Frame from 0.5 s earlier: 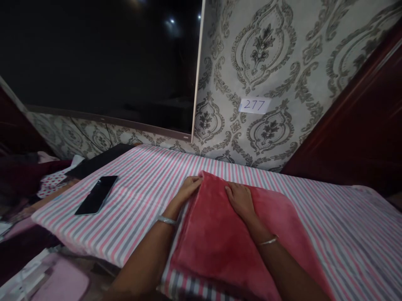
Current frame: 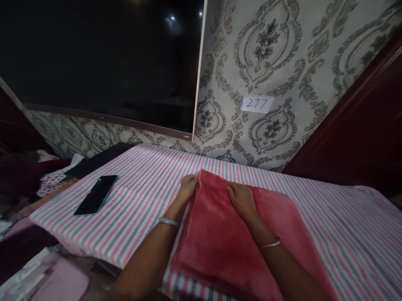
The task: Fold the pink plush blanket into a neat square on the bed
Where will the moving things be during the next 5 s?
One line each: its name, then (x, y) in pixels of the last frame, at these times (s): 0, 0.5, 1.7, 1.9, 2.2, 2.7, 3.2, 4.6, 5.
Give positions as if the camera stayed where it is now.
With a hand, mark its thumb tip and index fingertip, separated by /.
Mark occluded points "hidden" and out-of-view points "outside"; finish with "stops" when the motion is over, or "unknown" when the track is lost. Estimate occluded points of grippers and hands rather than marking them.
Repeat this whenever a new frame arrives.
pink plush blanket: (242, 230) (244, 231) (246, 228) (245, 231) (238, 227) (242, 228) (250, 232) (237, 224) (243, 227)
left hand: (203, 179)/(202, 185) (209, 193)/(205, 185) (187, 255)/(187, 237) (188, 255)/(189, 237) (179, 251)/(176, 239) (186, 245)/(183, 240) (199, 224)/(192, 202) (221, 184)/(212, 176) (228, 199)/(218, 180)
right hand: (228, 187)/(226, 185) (228, 187)/(227, 186) (253, 228)/(248, 211) (254, 228)/(248, 210) (301, 268)/(292, 243) outside/(325, 273) (348, 269)/(336, 241) (269, 198)/(268, 191) (279, 218)/(275, 202)

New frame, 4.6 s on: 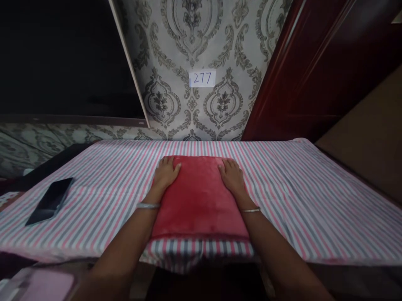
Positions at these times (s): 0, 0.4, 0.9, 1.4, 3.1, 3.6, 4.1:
pink plush blanket: (199, 194) (201, 194) (200, 193) (199, 194) (184, 202) (196, 199) (205, 196)
left hand: (179, 164)/(173, 159) (181, 174)/(174, 161) (177, 212)/(174, 190) (173, 210)/(172, 190) (228, 174)/(227, 173) unknown
right hand: (220, 166)/(221, 160) (223, 179)/(223, 168) (224, 221)/(222, 200) (240, 221)/(237, 202) (246, 199)/(226, 188) unknown

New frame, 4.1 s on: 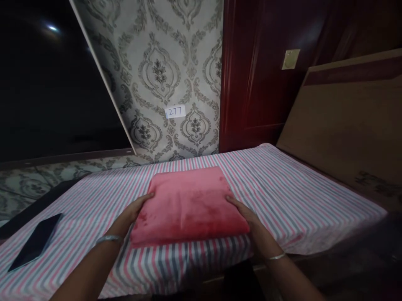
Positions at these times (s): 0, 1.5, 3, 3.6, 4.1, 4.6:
pink plush blanket: (188, 205) (180, 200) stops
right hand: (223, 198)/(218, 202) (220, 203)/(220, 195) (209, 175)/(210, 170) (222, 198)/(217, 196) (221, 220)/(223, 215) (223, 218)/(220, 211)

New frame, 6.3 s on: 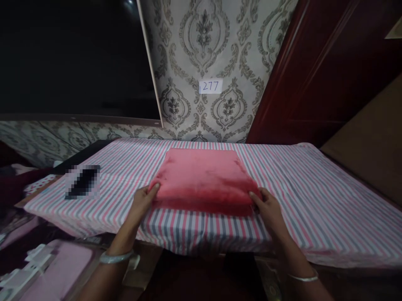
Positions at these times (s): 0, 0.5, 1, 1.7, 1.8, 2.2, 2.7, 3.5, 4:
left hand: (163, 185)/(157, 196) (176, 174)/(173, 164) (190, 156)/(185, 151) (182, 153)/(177, 151) (183, 152)/(178, 150) (201, 196)/(200, 178) (201, 203)/(202, 184) (179, 198)/(180, 184) (176, 197)/(180, 185)
right hand: (248, 191)/(251, 195) (236, 178)/(236, 166) (212, 157)/(216, 151) (213, 157)/(215, 153) (213, 157)/(215, 153) (192, 163)/(188, 157) (191, 158)/(190, 152) (166, 170)/(164, 162) (168, 158)/(168, 153)

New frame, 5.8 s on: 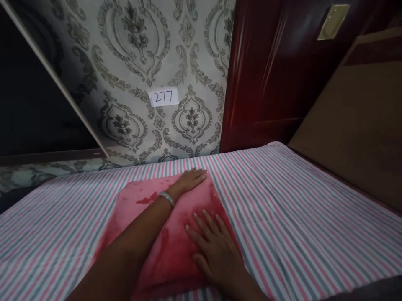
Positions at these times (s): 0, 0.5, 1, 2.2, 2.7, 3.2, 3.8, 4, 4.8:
pink plush blanket: (167, 224) (167, 230) (172, 229) (173, 229) (178, 229) (172, 232) (165, 233) (164, 236) (169, 227)
left hand: (205, 177)/(207, 172) (198, 191)/(202, 182) (185, 187)/(190, 177) (157, 199)/(163, 186) (148, 187)/(151, 178) (144, 220)/(151, 201) (146, 201)/(149, 186) (184, 204)/(189, 186) (209, 176)/(209, 172)
right hand: (194, 257)/(184, 227) (170, 266)/(161, 242) (166, 273)/(153, 248) (123, 298)/(113, 271) (126, 294)/(115, 267) outside outside/(105, 291) (184, 275)/(175, 246) (195, 272)/(186, 239)

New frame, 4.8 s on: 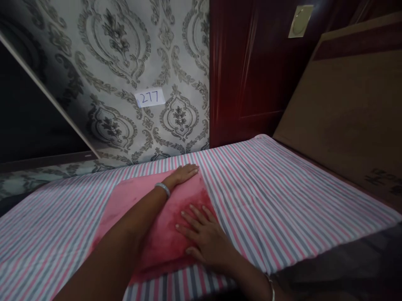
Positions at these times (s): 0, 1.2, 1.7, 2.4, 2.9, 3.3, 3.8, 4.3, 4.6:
left hand: (197, 171)/(199, 167) (176, 189)/(181, 178) (174, 182)/(175, 173) (153, 206)/(159, 191) (142, 185)/(145, 182) (138, 198)/(140, 183) (133, 237)/(137, 214) (119, 244)/(120, 222) (102, 254)/(93, 239)
right hand: (183, 254)/(175, 227) (158, 265)/(146, 246) (157, 263)/(146, 244) (120, 289)/(108, 267) (121, 285)/(111, 263) (120, 284)/(108, 264) (183, 229)/(179, 208) (203, 221)/(200, 201) (213, 212)/(214, 199)

